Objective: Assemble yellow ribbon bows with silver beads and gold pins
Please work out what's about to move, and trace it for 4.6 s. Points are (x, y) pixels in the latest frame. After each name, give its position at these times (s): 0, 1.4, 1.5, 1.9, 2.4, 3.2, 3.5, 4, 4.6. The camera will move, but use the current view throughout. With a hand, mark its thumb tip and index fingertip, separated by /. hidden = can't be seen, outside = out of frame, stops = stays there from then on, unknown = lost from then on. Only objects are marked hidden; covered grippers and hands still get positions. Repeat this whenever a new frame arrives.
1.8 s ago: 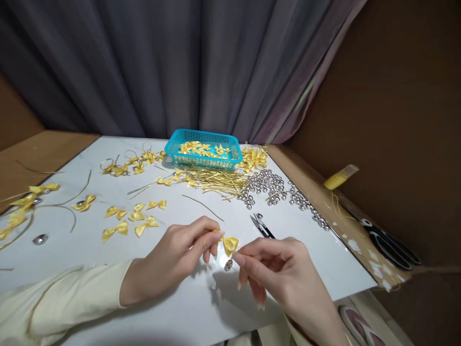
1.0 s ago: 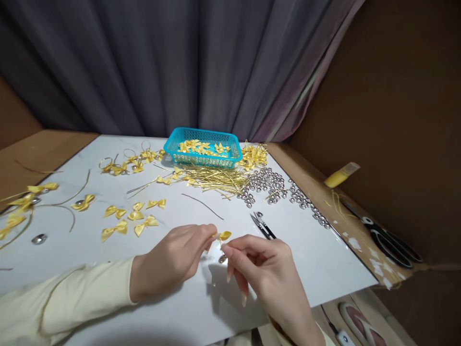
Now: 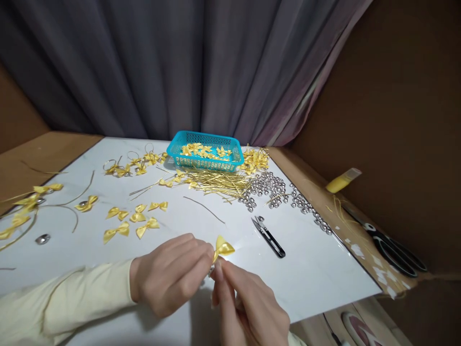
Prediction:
yellow ribbon bow with silver bead: (221, 248) (221, 239) (225, 247) (226, 251) (226, 245) (224, 233) (221, 232) (218, 226) (220, 223)
left hand: (204, 274)/(217, 266) (202, 261)/(222, 263) (208, 273)/(222, 270) (211, 272)/(205, 271) (206, 262)/(220, 255) (208, 226)/(218, 233) (210, 226)/(214, 235) (210, 219)/(212, 229) (210, 219)/(212, 229)
right hand: (224, 277)/(217, 263) (227, 271)/(211, 267) (230, 270)/(213, 260) (226, 268)/(212, 274) (223, 263)/(210, 271) (215, 206)/(221, 250) (212, 210)/(212, 239) (217, 204)/(227, 229) (212, 211)/(226, 228)

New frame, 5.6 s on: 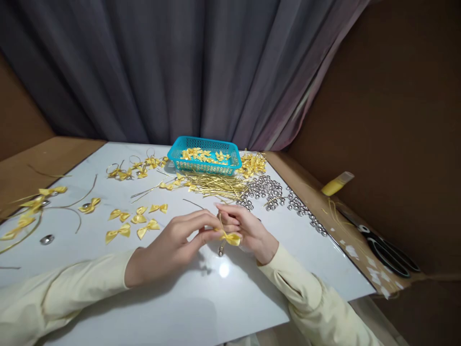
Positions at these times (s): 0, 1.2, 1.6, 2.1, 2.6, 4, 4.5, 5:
yellow ribbon bow with silver bead: (228, 237) (217, 214) (216, 215) (210, 213) (212, 212) (210, 218) (199, 227) (196, 226)
left hand: (217, 231)/(223, 241) (211, 214)/(210, 222) (210, 212)/(211, 220) (204, 214)/(205, 220) (206, 214)/(208, 219) (205, 218)/(208, 223) (201, 214)/(199, 224) (194, 214)/(196, 222)
right hand: (215, 204)/(233, 219) (241, 184)/(253, 196) (247, 180)/(255, 195) (214, 228)/(215, 243) (212, 218)/(220, 243) (210, 221)/(220, 240) (213, 221)/(223, 241) (206, 219)/(215, 214)

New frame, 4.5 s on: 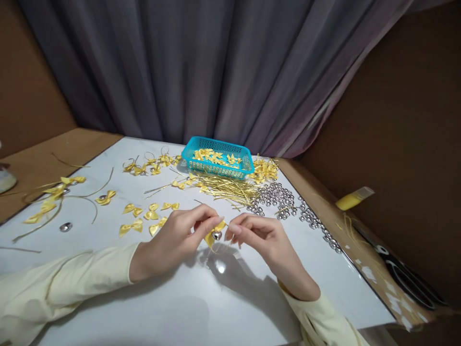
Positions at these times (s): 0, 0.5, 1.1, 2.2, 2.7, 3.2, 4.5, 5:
yellow ribbon bow with silver bead: (215, 232) (211, 229) (214, 236) (218, 243) (213, 233) (213, 240) (227, 232) (227, 220)
left hand: (218, 219)/(215, 229) (210, 218)/(211, 226) (216, 223)/(213, 234) (221, 231)/(216, 240) (216, 221)/(215, 230) (216, 226)/(216, 236) (225, 227)/(216, 240) (220, 209)/(224, 214)
right hand: (231, 228)/(241, 250) (224, 224)/(231, 220) (208, 247)/(217, 246) (215, 243)/(231, 255) (212, 234)/(213, 243) (210, 242)/(212, 250) (220, 236)/(230, 250) (229, 225)/(238, 242)

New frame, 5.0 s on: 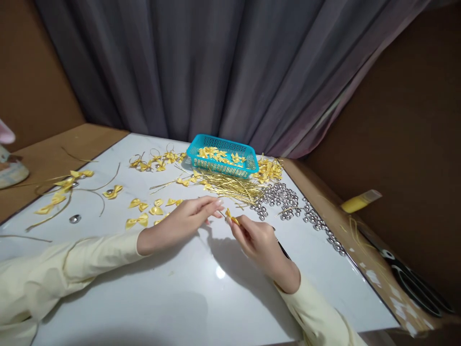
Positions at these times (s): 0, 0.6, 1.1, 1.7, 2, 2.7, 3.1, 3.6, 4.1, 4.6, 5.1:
yellow ribbon bow with silver bead: (230, 217) (219, 224) (223, 225) (227, 228) (227, 228) (226, 229) (222, 231) (224, 240) (226, 241) (223, 238) (221, 250)
left hand: (225, 206)/(228, 212) (225, 225)/(228, 208) (229, 230)/(232, 228) (226, 227)/(222, 233) (225, 223)/(222, 236) (218, 228)/(216, 239) (220, 226)/(221, 235) (224, 240)/(219, 249) (227, 238)/(226, 246) (226, 232)/(223, 236) (220, 242)/(222, 246)
right hand: (233, 223)/(241, 239) (229, 219)/(232, 224) (228, 218)/(235, 237) (218, 234)/(225, 245) (221, 238)/(224, 247) (231, 240)/(244, 258) (247, 223)/(243, 215) (272, 240)/(260, 223) (275, 210)/(269, 219) (233, 235)/(233, 242) (231, 215)/(232, 226)

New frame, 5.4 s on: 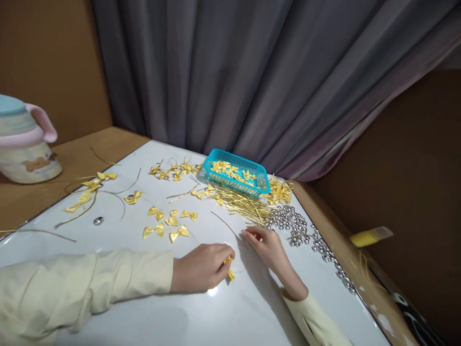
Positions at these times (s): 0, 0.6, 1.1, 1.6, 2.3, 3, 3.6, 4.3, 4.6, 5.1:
yellow ribbon bow with silver bead: (229, 269) (228, 266) (228, 266) (232, 268) (234, 267) (234, 267) (235, 264) (234, 265) (236, 267) (239, 273)
thin gold cord piece: (228, 225) (231, 210) (244, 242) (241, 248) (244, 248) (238, 242) (238, 243) (239, 251) (240, 254) (238, 259)
left hand: (228, 262)/(231, 268) (226, 233)/(232, 223) (228, 274)/(254, 254) (231, 267)/(241, 269) (233, 267)/(238, 274) (236, 248)/(227, 256) (236, 247)/(231, 256) (236, 247)/(230, 255) (237, 258)/(233, 267) (235, 270)/(232, 278)
right hand: (242, 230)/(240, 236) (224, 210)/(225, 212) (243, 241)/(241, 240) (244, 236)/(239, 243) (251, 229)/(243, 233) (247, 227)/(238, 232) (246, 246)/(241, 225) (244, 251)/(230, 236) (246, 261)/(235, 244) (241, 269)/(242, 274)

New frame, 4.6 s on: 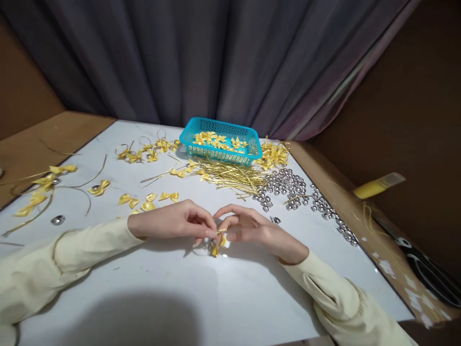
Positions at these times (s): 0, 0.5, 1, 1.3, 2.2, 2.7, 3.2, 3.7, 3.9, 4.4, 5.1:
yellow ribbon bow with silver bead: (218, 245) (220, 251) (215, 250) (215, 251) (216, 251) (216, 253) (215, 251) (217, 252) (218, 252) (217, 254) (217, 256)
thin gold cord piece: (221, 231) (218, 236) (215, 242) (215, 243) (213, 248) (214, 263) (213, 271) (216, 267) (216, 263) (215, 268) (218, 266)
left hand: (218, 235)/(216, 244) (214, 249)/(213, 258) (210, 242)/(218, 252) (207, 242)/(215, 250) (209, 251)/(207, 260) (209, 267)/(205, 270) (208, 273)/(210, 281) (210, 271)/(214, 279) (211, 267)/(210, 272) (214, 274)/(211, 273) (211, 269)/(207, 278)
right hand: (228, 237)/(215, 220) (217, 249)/(224, 252) (216, 243)/(221, 247) (218, 242)/(221, 245) (217, 247)/(218, 254) (226, 263)/(219, 248) (237, 274)/(225, 253) (236, 271)/(229, 254) (234, 267)/(231, 249) (226, 273)/(227, 253) (224, 276)/(216, 259)

